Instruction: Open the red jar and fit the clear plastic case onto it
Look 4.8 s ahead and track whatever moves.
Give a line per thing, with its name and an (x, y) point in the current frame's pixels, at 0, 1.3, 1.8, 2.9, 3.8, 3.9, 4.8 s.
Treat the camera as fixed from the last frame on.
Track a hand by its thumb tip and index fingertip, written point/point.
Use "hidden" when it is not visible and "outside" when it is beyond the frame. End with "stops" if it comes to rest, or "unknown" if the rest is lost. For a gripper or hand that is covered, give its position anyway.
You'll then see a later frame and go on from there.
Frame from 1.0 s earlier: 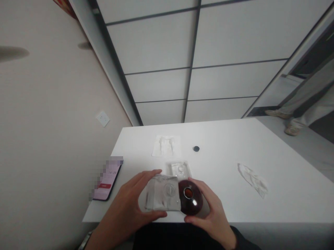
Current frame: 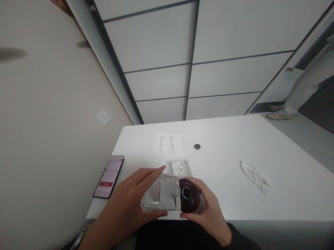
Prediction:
left hand: (155, 209)/(164, 169) (158, 207)/(171, 172) (158, 207)/(172, 172) (156, 207)/(175, 171) stops

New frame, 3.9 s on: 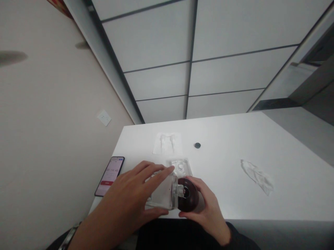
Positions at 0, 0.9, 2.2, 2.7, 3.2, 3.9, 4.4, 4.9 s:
left hand: (153, 205)/(172, 170) (155, 206)/(174, 172) (156, 206)/(173, 179) (158, 209)/(173, 179) (160, 209)/(174, 177) (162, 211)/(174, 178) (161, 209)/(174, 178) (159, 211)/(173, 178)

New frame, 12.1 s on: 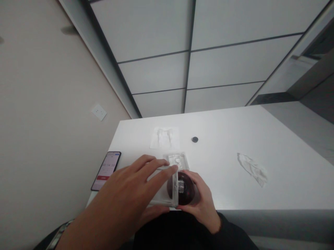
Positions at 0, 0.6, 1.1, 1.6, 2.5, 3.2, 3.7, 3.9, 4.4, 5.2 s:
left hand: (161, 201)/(176, 171) (161, 201)/(176, 170) (162, 201)/(178, 170) (163, 200)/(178, 171) (160, 201)/(179, 170) (161, 205)/(175, 173) (160, 203)/(175, 175) (162, 205)/(176, 177) (171, 214)/(175, 183) (173, 212)/(164, 186)

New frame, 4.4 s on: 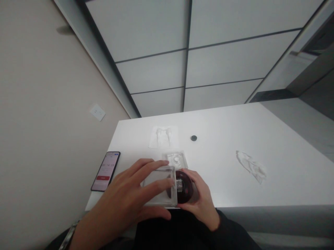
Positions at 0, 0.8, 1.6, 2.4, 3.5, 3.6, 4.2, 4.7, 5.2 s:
clear square bottle: (159, 186) (162, 187) (163, 187) (164, 187) (164, 187) (164, 187) (166, 186) (167, 185) (169, 186)
left hand: (170, 212)/(173, 182) (171, 211)/(162, 185) (173, 207)/(172, 183) (173, 206)/(172, 183) (173, 206)/(172, 184) (174, 205)/(172, 183) (175, 203)/(174, 182) (175, 202)/(176, 182) (182, 207)/(178, 180)

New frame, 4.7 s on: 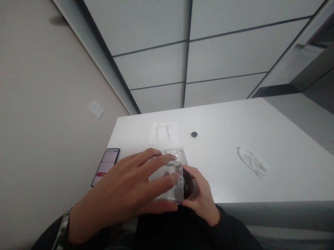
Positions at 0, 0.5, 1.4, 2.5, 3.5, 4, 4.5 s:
clear square bottle: (166, 182) (167, 183) (172, 184) (176, 184) (180, 185) stops
dark red round jar: (184, 183) (186, 184) (188, 184) (191, 185) (193, 187) stops
left hand: (174, 198)/(175, 179) (181, 204)/(177, 177) (182, 202)/(179, 179) (179, 206)/(184, 181) (181, 204)/(184, 181) (183, 204)/(189, 181) (187, 201)/(189, 182)

